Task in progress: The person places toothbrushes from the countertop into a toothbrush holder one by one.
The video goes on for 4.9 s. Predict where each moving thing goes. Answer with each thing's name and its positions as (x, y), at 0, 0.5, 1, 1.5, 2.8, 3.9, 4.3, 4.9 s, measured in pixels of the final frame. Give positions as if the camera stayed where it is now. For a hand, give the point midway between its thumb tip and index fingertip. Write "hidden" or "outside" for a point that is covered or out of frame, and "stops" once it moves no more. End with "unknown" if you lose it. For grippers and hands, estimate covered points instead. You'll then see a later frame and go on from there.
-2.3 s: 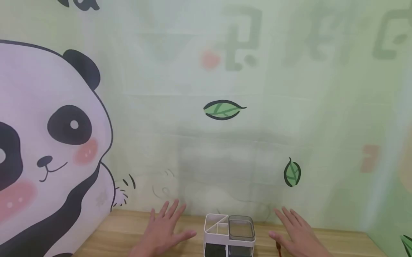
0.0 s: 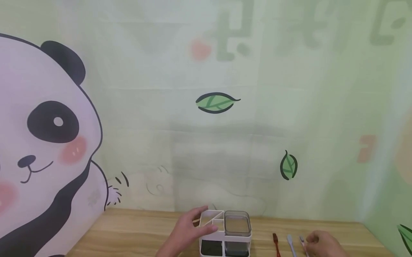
pink toothbrush: hidden hidden (307, 250) (307, 239) (302, 221) (280, 206) (268, 201) (247, 197)

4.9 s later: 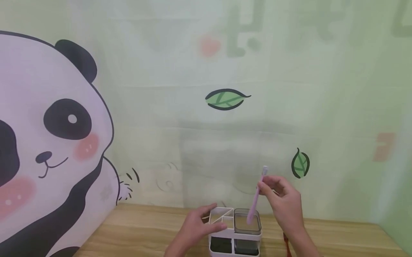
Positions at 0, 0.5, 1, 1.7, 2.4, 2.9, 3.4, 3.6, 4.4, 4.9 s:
pink toothbrush: (257, 196) (247, 196) (239, 196) (230, 204) (226, 214) (226, 219) stops
right hand: (253, 178) (243, 178) (235, 178) (226, 186) (222, 195) (221, 200) (221, 201) (220, 202) (228, 195) (239, 189)

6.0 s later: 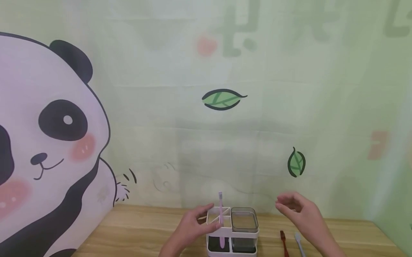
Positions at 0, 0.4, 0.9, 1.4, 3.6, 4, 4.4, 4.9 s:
light blue toothbrush: (302, 251) (302, 251) (302, 251) (302, 251) hidden (303, 246) (305, 233) (302, 227)
right hand: (268, 196) (275, 203) (281, 207) (285, 212) unknown

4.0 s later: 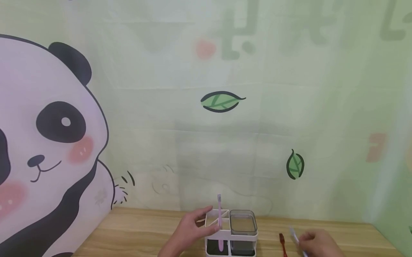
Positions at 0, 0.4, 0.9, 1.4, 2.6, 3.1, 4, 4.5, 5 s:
light blue toothbrush: (302, 248) (304, 235) (301, 229) (288, 215) (244, 200) (233, 201) (228, 217) (227, 220) (228, 221)
right hand: (289, 233) (290, 218) (287, 206) (278, 195) (240, 184) (230, 184) (223, 200) stops

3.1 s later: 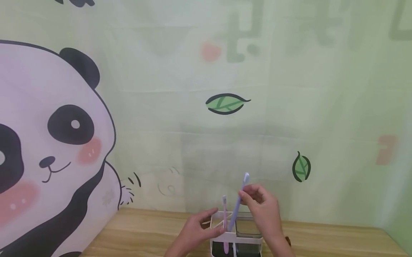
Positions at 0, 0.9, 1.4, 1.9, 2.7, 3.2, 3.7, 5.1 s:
light blue toothbrush: (238, 203) (233, 219) (233, 222) stops
dark red toothbrush: (289, 243) (289, 243) (289, 243) (289, 243) (289, 243) (289, 243) (289, 243) (292, 254)
right hand: (235, 186) (228, 202) (228, 206) (229, 205) (250, 201) (268, 207) (276, 213) (281, 244)

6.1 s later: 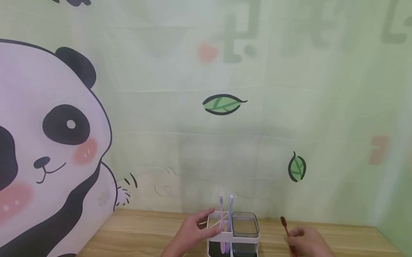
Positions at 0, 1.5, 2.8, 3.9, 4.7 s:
dark red toothbrush: hidden (277, 209) (240, 202) (229, 224) (229, 227)

